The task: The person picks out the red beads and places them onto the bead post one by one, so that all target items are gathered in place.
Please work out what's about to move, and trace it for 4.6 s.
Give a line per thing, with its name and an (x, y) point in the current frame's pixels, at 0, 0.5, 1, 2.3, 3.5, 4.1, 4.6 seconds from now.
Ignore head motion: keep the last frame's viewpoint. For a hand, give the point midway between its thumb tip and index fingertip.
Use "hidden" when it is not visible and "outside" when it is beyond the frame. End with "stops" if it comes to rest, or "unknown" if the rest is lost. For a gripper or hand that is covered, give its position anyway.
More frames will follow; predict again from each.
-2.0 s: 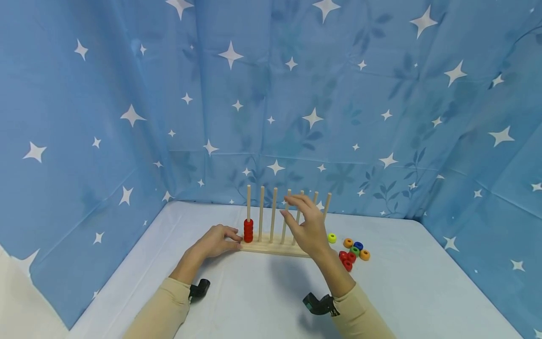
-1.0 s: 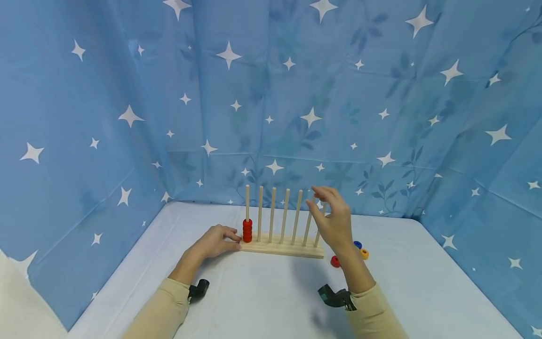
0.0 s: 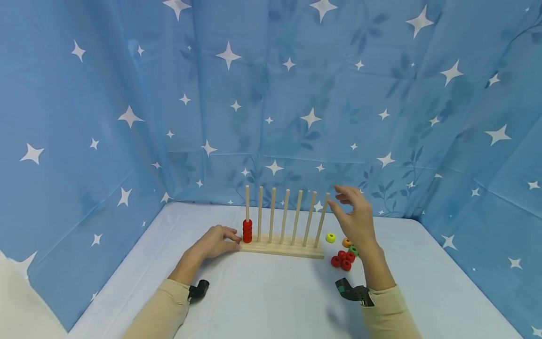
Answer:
red bead: (342, 255) (342, 255) (342, 255) (342, 255) (341, 255) (341, 249) (342, 240)
right hand: (335, 196) (338, 204) (339, 213) (342, 241) (345, 254) (343, 254) (342, 244)

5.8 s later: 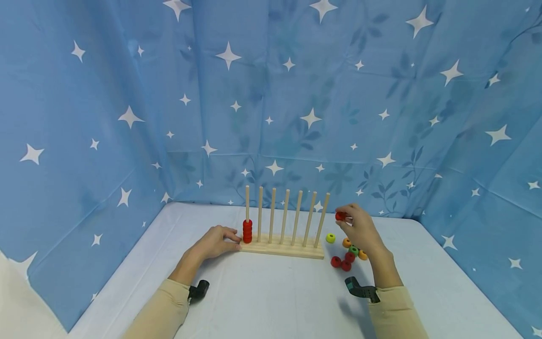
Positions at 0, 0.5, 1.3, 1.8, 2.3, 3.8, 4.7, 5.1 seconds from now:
red bead: (340, 216) (339, 208) (333, 203) (319, 206) (305, 210) (278, 197) (266, 186) (260, 181)
right hand: (341, 218) (339, 210) (333, 204) (320, 208) (306, 212) (279, 198) (265, 186) (260, 181)

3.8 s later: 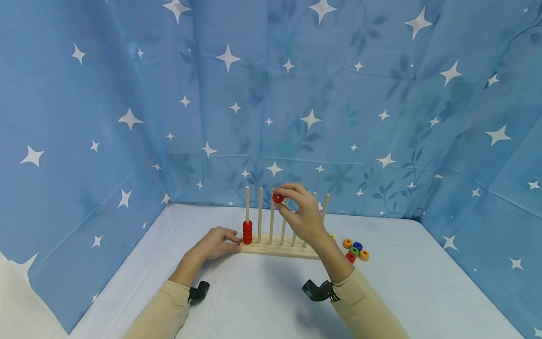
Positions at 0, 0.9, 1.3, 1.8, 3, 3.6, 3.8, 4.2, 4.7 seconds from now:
red bead: (278, 198) (265, 186) (259, 182) (254, 181) (247, 187) (246, 184) (247, 185) (247, 185) (247, 216)
right hand: (279, 199) (265, 187) (260, 182) (255, 181) (248, 187) stops

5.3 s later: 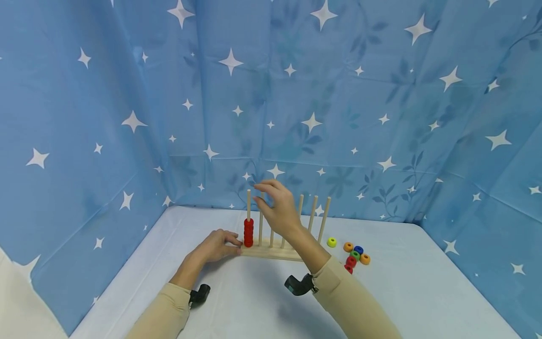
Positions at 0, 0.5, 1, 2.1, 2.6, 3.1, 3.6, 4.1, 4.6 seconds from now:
right hand: (257, 193) (270, 199) (279, 207) (317, 197) (328, 196) (337, 198) (342, 201) (344, 210) (342, 220)

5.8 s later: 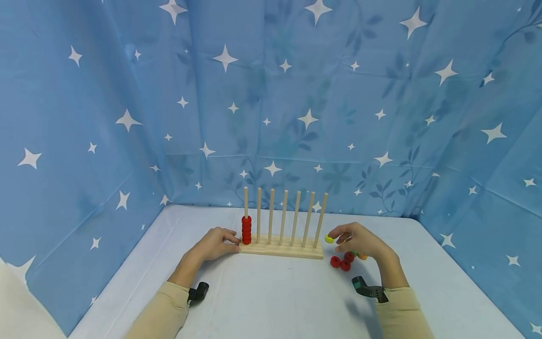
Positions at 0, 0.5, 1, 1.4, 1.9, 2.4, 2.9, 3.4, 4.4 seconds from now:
red bead: (335, 262) (335, 262) (335, 262) (335, 262) (333, 259) (332, 257) (331, 245) (330, 230) (329, 218)
right hand: (336, 245) (336, 252) (337, 259) (337, 262) (336, 261) (335, 263) (333, 247) (332, 233) (330, 220)

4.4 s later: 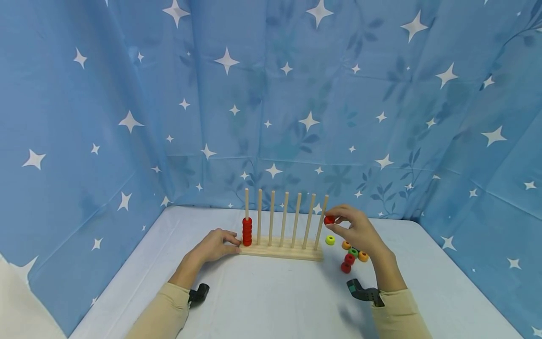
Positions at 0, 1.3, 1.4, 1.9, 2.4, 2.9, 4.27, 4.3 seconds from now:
red bead: (329, 219) (298, 223) (297, 223) (289, 217) (278, 207) (271, 197) (259, 184) (259, 184)
right hand: (330, 222) (299, 225) (298, 225) (291, 220) (280, 209) (271, 199) (259, 185) (259, 185)

